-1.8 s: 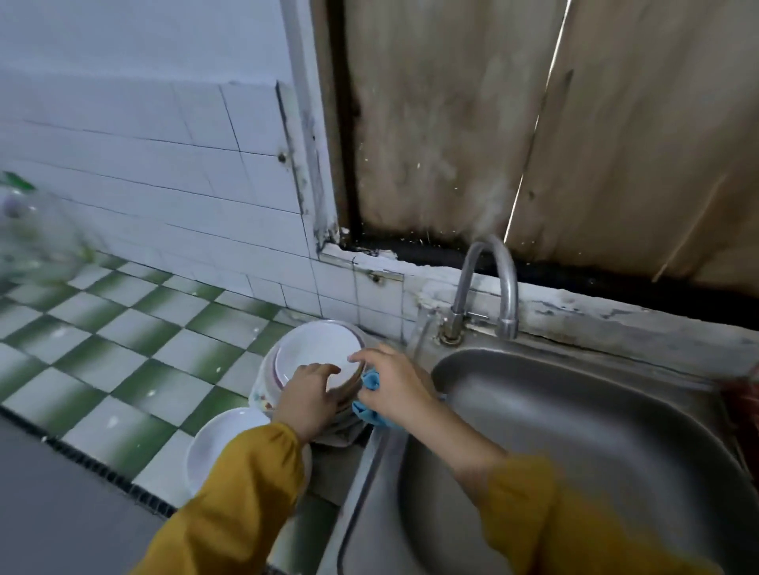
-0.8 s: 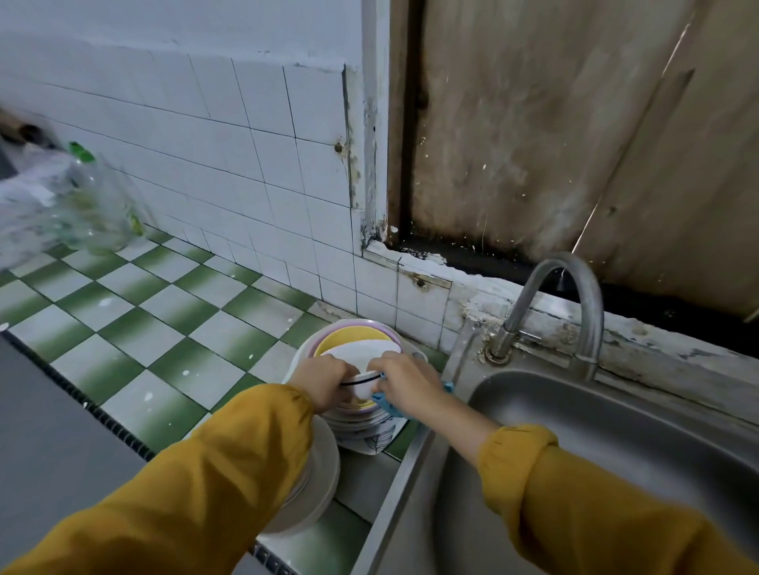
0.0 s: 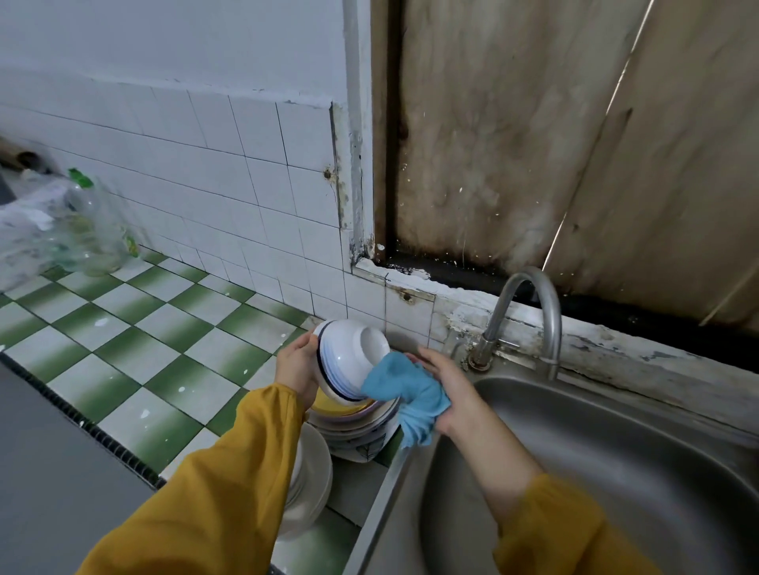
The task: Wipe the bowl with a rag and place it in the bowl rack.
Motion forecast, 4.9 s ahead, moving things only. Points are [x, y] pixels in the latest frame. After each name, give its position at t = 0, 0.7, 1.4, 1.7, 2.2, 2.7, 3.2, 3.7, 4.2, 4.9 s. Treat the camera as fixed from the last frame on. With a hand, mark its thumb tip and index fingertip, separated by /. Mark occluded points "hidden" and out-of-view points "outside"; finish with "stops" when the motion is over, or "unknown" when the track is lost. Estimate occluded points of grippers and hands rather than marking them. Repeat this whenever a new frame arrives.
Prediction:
blue rag: [407, 391] [579, 458] [723, 458] outside outside outside outside outside outside outside
white bowl with blue stripes: [351, 359] [570, 515] [727, 555] [671, 494] [654, 461] [746, 494] outside outside outside [690, 459]
left hand: [315, 341]/[328, 334] [547, 476]/[540, 440] [655, 477]/[694, 447] [612, 431]/[608, 396] [587, 414]/[581, 381] [643, 400]/[675, 369] [683, 433]/[732, 396] [693, 416]/outside [740, 460]/outside [694, 404]/[584, 356]
right hand: [412, 349]/[398, 362] [589, 432]/[565, 428] [714, 415]/[717, 419] outside outside outside outside outside outside outside

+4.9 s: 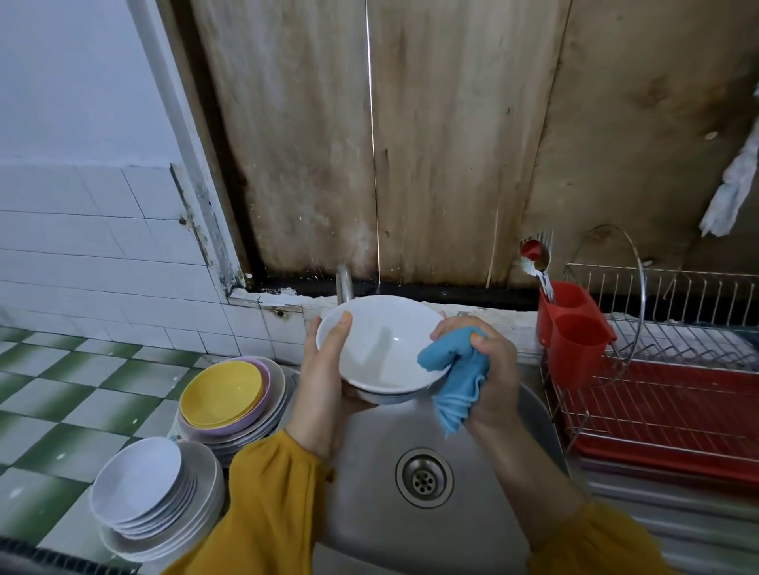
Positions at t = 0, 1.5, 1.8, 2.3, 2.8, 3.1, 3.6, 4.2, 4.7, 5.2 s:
blue rag: [458, 373] [358, 395] [368, 369] [377, 333] [352, 360] [375, 375] [374, 343] [350, 412] [474, 442] [598, 484]
white bowl with blue stripes: [384, 347] [372, 364] [385, 382] [369, 384] [383, 388] [370, 390] [368, 398] [353, 386] [367, 358] [547, 399]
left hand: [352, 308]/[338, 307] [328, 315]/[334, 285] [347, 331]/[355, 303] [335, 332]/[339, 306] [335, 341]/[355, 326] [336, 334]/[344, 309] [345, 338]/[357, 311] [335, 335]/[346, 306] [335, 312]/[360, 304] [482, 341]/[529, 388]
right hand: [464, 332]/[447, 342] [369, 397]/[350, 393] [369, 354]/[360, 339] [399, 342]/[386, 335] [343, 372]/[344, 358] [400, 369]/[379, 368] [382, 357]/[371, 339] [352, 412]/[331, 396] [477, 382]/[479, 354] [539, 444]/[604, 375]

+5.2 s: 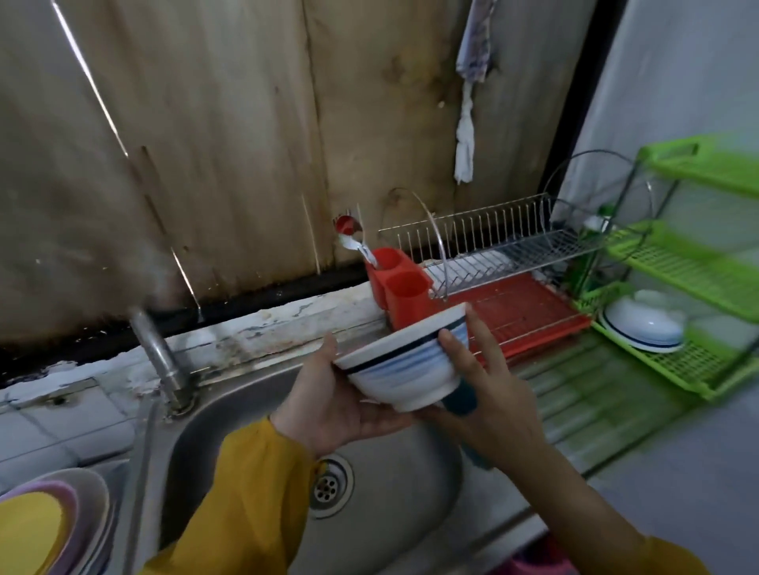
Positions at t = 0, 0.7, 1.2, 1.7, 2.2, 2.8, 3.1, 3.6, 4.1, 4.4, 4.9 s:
blue rag: [465, 409] [676, 402] [689, 396] [665, 374] [649, 375] [440, 442] [233, 496] [105, 544] [114, 539] [104, 525] [95, 519]
white bowl with blue stripes: [407, 362] [701, 289] [703, 306] [703, 300] [690, 299] [636, 301] hidden hidden hidden hidden hidden
yellow plastic bowl: [26, 533] [26, 533] [26, 533] [26, 533] [26, 533] [26, 533] [26, 533] [26, 533] [13, 553] [17, 552] [9, 535]
left hand: [332, 327]/[388, 353] [638, 350]/[631, 264] [642, 345]/[631, 289] [640, 325]/[639, 287] [634, 321]/[635, 302] [371, 389]/[371, 380] [163, 468]/[168, 462] outside/[17, 558] outside outside [8, 553]/outside
right hand: [413, 400]/[439, 316] [644, 345]/[691, 297] [653, 348]/[694, 320] [667, 331]/[668, 328] [660, 333]/[682, 322] [412, 399]/[408, 387] [199, 458]/[184, 449] [38, 539]/outside [65, 552]/[51, 551] [27, 564]/[37, 544] [12, 544]/outside

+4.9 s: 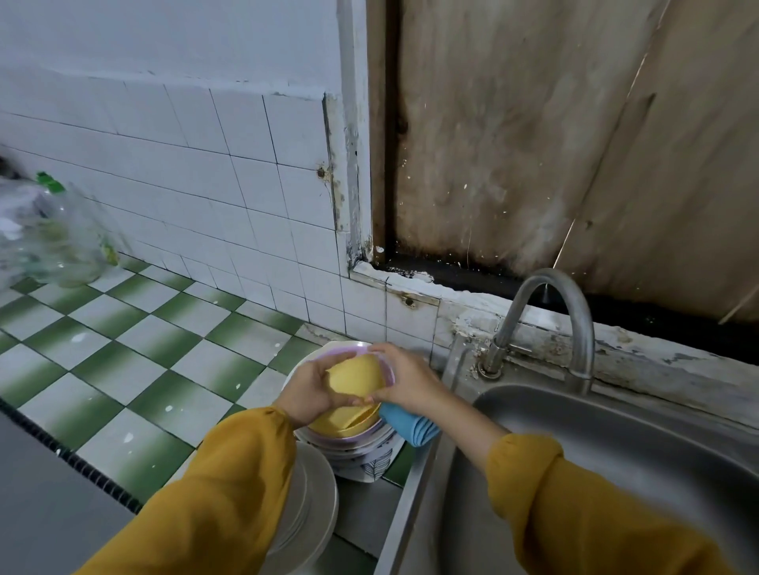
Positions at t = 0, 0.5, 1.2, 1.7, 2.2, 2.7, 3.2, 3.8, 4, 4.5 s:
blue rag: [409, 423] [431, 396] [706, 530] outside outside outside outside outside outside outside
yellow plastic bowl: [355, 382] [348, 371] [644, 549] [754, 523] [734, 501] [746, 492] outside outside outside outside
left hand: [362, 403]/[356, 360] [310, 344]/[314, 336] [667, 526]/[652, 471] outside outside outside/[737, 440] outside outside outside outside
right hand: [365, 398]/[367, 348] [440, 340]/[407, 348] [682, 434]/[662, 427] outside outside outside outside outside outside outside

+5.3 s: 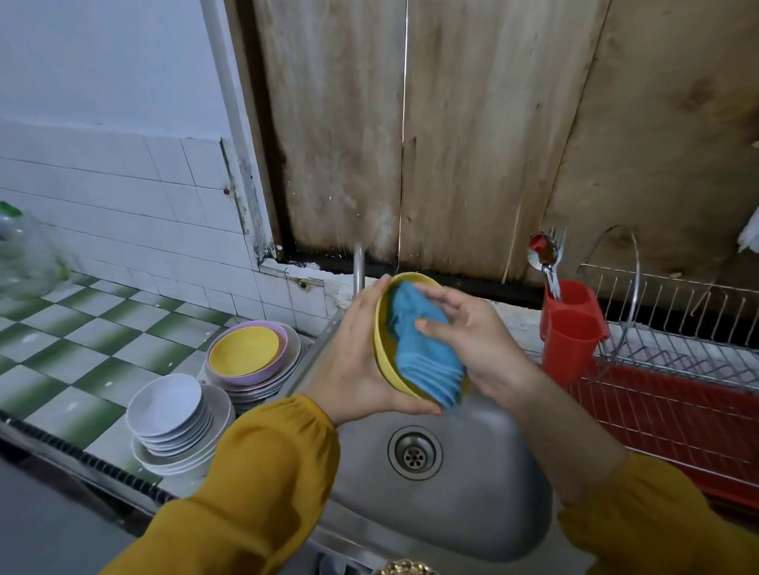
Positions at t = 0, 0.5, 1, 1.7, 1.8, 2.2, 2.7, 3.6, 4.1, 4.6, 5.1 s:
blue rag: [422, 344] [402, 311] [383, 344] [401, 340] [415, 342] [424, 343] [419, 319] [439, 364] [434, 375] [420, 322] [415, 366]
yellow plastic bowl: [415, 340] [412, 334] [396, 319] [414, 319] [415, 322] [439, 336] [440, 328] [414, 332] [429, 360] [435, 361] [426, 366]
left hand: [442, 400]/[394, 281] [431, 386]/[386, 269] [411, 368]/[361, 260] [426, 370]/[373, 259] [427, 372]/[375, 260] [446, 384]/[395, 269] [453, 375]/[403, 258] [422, 373]/[382, 276] [437, 400]/[393, 299] [448, 416]/[404, 295] [438, 419]/[404, 294]
right hand: [411, 330]/[405, 291] [409, 320]/[386, 297] [395, 365]/[358, 340] [383, 356]/[366, 335] [414, 349]/[396, 332] [403, 326]/[390, 283] [408, 313]/[389, 292] [448, 368]/[429, 378] [442, 373]/[426, 375] [437, 332]/[418, 329] [397, 358]/[385, 331]

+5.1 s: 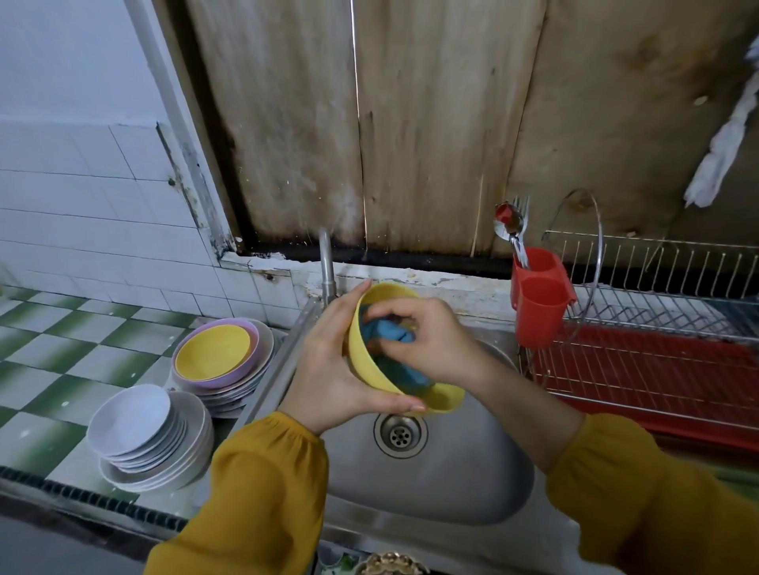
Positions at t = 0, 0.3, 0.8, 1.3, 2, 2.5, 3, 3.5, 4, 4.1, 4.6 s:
blue rag: [393, 350] [397, 369] [506, 342] [748, 449] outside outside outside outside [521, 373] [442, 369] [284, 326]
yellow plastic bowl: [403, 350] [403, 375] [416, 361] [633, 400] outside outside outside outside hidden hidden hidden
left hand: [421, 401]/[374, 277] [423, 424]/[385, 302] [416, 349]/[391, 307] [577, 338]/[585, 364] outside outside outside outside [485, 371]/[474, 326] [412, 369]/[397, 321] [229, 369]/[229, 341]
right hand: [373, 343]/[358, 317] [375, 353]/[375, 327] [519, 353]/[491, 326] [584, 489]/[702, 384] outside outside outside outside [492, 373]/[502, 320] [416, 372]/[425, 321] [289, 365]/[264, 327]

